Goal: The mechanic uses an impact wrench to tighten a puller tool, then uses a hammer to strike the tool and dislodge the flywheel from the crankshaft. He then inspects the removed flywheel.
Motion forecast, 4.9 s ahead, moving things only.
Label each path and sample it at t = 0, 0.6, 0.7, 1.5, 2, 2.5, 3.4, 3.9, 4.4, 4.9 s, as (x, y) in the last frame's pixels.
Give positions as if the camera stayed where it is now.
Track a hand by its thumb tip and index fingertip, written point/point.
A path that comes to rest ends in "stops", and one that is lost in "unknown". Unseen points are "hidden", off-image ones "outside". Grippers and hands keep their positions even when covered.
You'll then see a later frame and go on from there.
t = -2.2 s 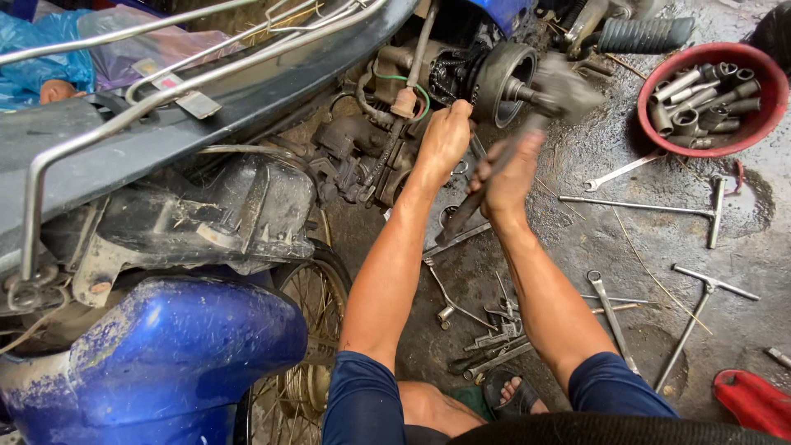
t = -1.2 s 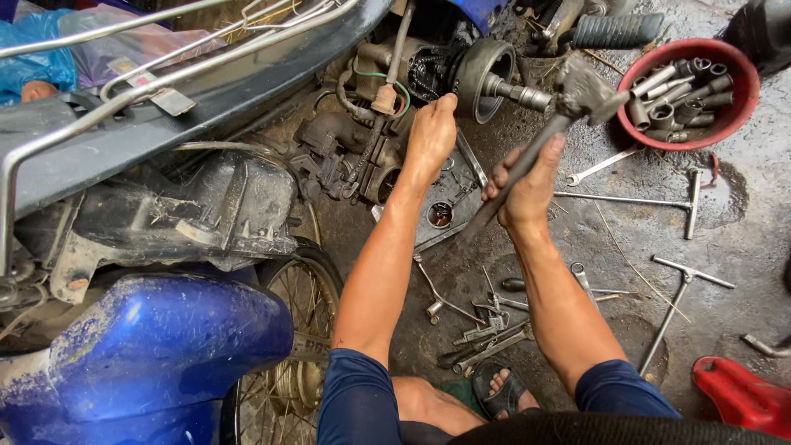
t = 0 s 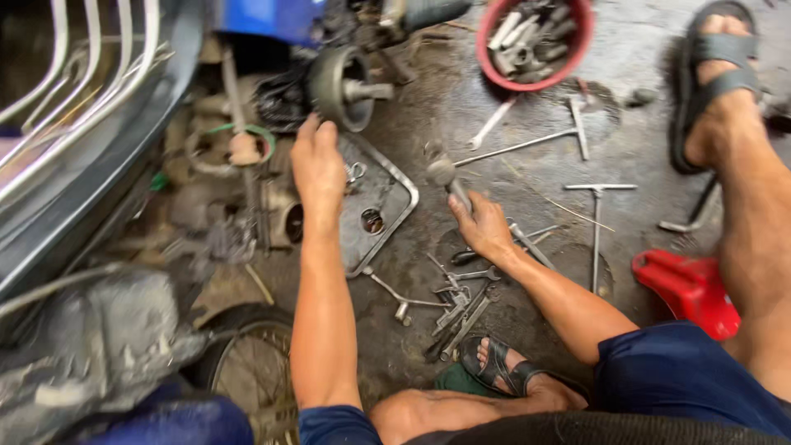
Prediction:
metal-handled hammer: (462, 198) (498, 209) (505, 217) stops
round metal flywheel: (340, 89) (352, 94) (351, 95) (350, 103) (351, 100) (360, 101) (514, 216) (511, 271) (469, 301) (432, 375)
threaded steel flywheel puller: (367, 91) (367, 91) (367, 91) (370, 101) (365, 100) (430, 140) (539, 207) (544, 260) (493, 288) (450, 351)
left hand: (330, 130)/(321, 122) (352, 146)/(328, 125) (346, 139)/(331, 131) (332, 138)/(389, 124) (322, 129)/(381, 114) (333, 126)/(359, 100) (484, 233)/(487, 214) (481, 281)/(485, 257) (458, 336)/(442, 284) (431, 400)/(410, 357)
right hand: (450, 201)/(460, 214) (488, 216)/(506, 206) (473, 175)/(489, 173) (382, 97)/(386, 135) (376, 97)/(393, 126) (361, 106)/(381, 119) (534, 215)/(535, 210) (549, 218)/(563, 224) (574, 138)/(586, 145) (553, 134)/(575, 120)

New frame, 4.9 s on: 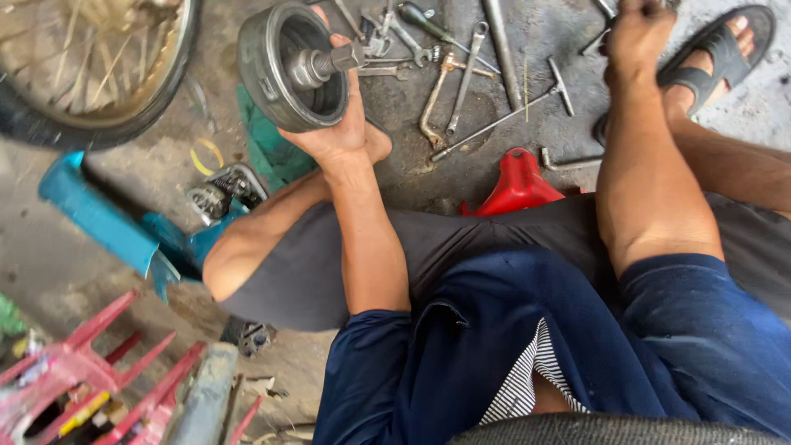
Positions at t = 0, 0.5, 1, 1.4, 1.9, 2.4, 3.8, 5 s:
metal-handled hammer: (501, 43) (501, 43) (479, 11) (447, 11) (448, 5) (448, 5) (448, 5) outside
round metal flywheel: (293, 68) (360, 62) (368, 72) (360, 74) (373, 73) (398, 81) (424, 66) (406, 73)
threaded steel flywheel puller: (326, 63) (393, 66) (401, 77) (395, 75) (405, 77) (435, 87) (466, 75) (445, 76)
left hand: (274, 84)/(285, 33) (311, 78)/(348, 31) (337, 87)/(365, 44) (328, 81)/(343, 53) (339, 90)/(364, 48) (365, 82)/(394, 55) (391, 66)/(413, 41) (376, 72)/(408, 43)
right hand: outside/(640, 4) (617, 32)/(614, 41) (485, 92)/(508, 78) (432, 97)/(452, 80) (496, 25)/(506, 13) outside outside outside

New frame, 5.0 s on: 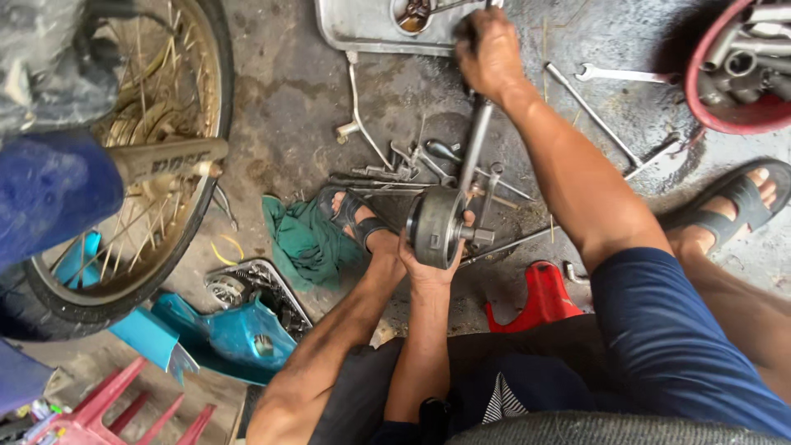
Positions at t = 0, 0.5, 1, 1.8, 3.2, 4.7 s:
round metal flywheel: (436, 227) (429, 225) (423, 229) (435, 210) (517, 420) (467, 368)
threaded steel flywheel puller: (476, 234) (466, 234) (460, 237) (486, 216) hidden hidden
left hand: (406, 227)/(438, 196) (397, 228)/(430, 198) (394, 231)/(431, 199) (400, 219)/(405, 190) outside (442, 440)/(428, 404)
right hand: (458, 34)/(451, 28) (524, 18)/(513, 8) outside (469, 235)/(447, 189) (621, 381)/(508, 315) (555, 306)/(472, 264)

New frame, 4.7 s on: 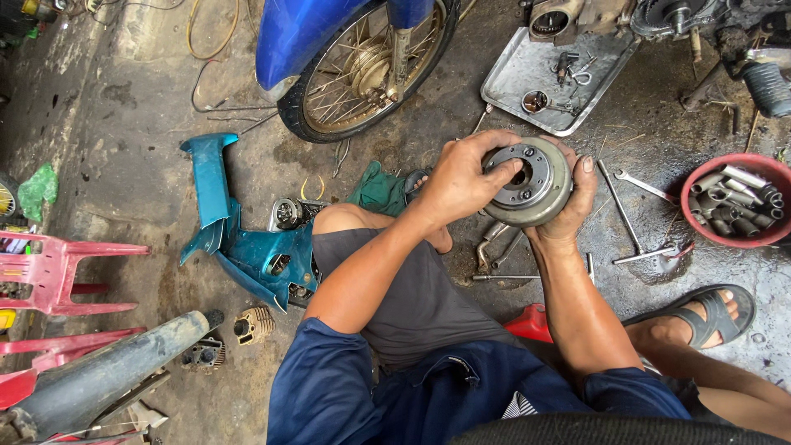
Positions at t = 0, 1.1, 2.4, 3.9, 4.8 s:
round metal flywheel: (526, 182) (563, 207) (576, 184) (478, 156) (499, 199)
threaded steel flywheel puller: hidden hidden hidden (481, 155) (504, 152)
left hand: (512, 168)/(519, 143) (540, 230)/(566, 215) (550, 205)/(566, 198) (440, 128)/(480, 118) (479, 180)/(516, 169)
right hand: (590, 167)/(550, 146) (630, 188)/(572, 160) (635, 168)/(586, 145) (471, 173)/(500, 162) (496, 225)/(524, 245)

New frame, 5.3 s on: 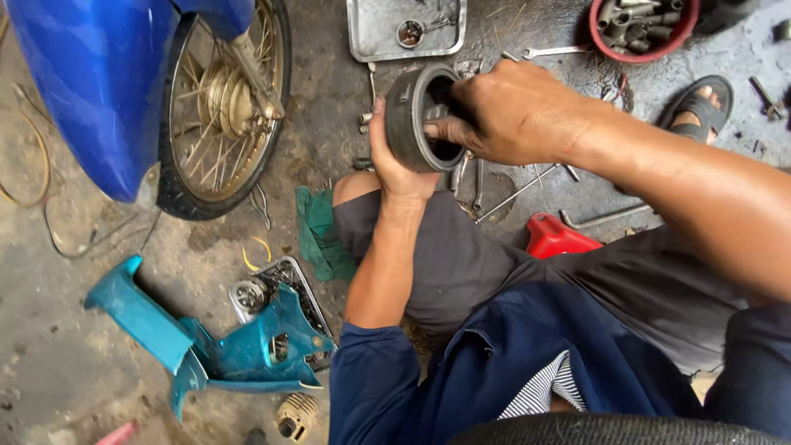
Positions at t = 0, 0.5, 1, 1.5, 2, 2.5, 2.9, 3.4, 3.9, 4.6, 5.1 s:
metal-handled hammer: (463, 81) (463, 81) (463, 81) (454, 122) (495, 123) (465, 124) (487, 109) (505, 117) (552, 168) stops
round metal flywheel: (425, 117) (406, 132) (394, 131) (371, 155) (345, 158) (347, 145) (347, 148) (346, 146) (390, 148) (419, 150) (428, 147)
threaded steel flywheel puller: (447, 109) (413, 121) (409, 120) (386, 143) (359, 141) (367, 128) (372, 132) (362, 131) (432, 131) (450, 138) (448, 143)
left hand: (378, 108)/(423, 85) (364, 130)/(395, 101) (352, 122)/(378, 88) (324, 168)/(343, 128) (310, 177)/(321, 152) (320, 160)/(319, 116) (329, 163)/(329, 112) (306, 155)/(316, 123) (376, 152)/(367, 105) (401, 137)/(412, 103) (405, 139)/(416, 102)
right hand: (431, 138)/(476, 120) (419, 155)/(408, 114) (402, 139)/(411, 122) (428, 55)/(451, 82) (477, 102)/(483, 106) (461, 141)/(473, 151) (493, 118)/(511, 134) (495, 125)/(526, 124) (433, 119)/(442, 116) (431, 155)/(443, 140) (434, 136)/(459, 163)

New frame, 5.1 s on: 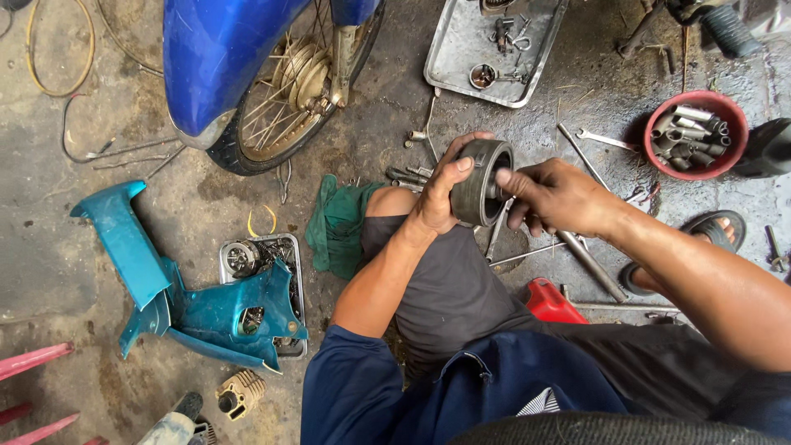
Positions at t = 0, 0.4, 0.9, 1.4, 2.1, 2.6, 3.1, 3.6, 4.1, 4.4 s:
round metal flywheel: (482, 182) (478, 188) (461, 206) (464, 209) (468, 205) (475, 207) (461, 188) (441, 186) (483, 160) (540, 138)
threaded steel flywheel puller: (503, 185) (499, 194) (493, 218) (491, 218) (492, 214) (499, 216) (528, 195) (587, 186) hidden hidden
left hand: (465, 168)/(486, 139) (462, 173)/(481, 147) (456, 199)/(469, 167) (458, 200)/(468, 171) (466, 200)/(475, 168) (473, 202)/(483, 165) (420, 172)/(464, 142) (402, 155)/(441, 156) (469, 148)/(481, 129) (566, 112)/(528, 89)
right hand: (496, 176)/(503, 206) (496, 196)/(501, 223) (477, 243)/(485, 209) (476, 204)/(473, 233) (482, 202)/(472, 225) (480, 219)/(492, 226) (514, 219)/(538, 186) (569, 190)/(584, 179) (663, 96)/(669, 97) (592, 128)/(537, 102)

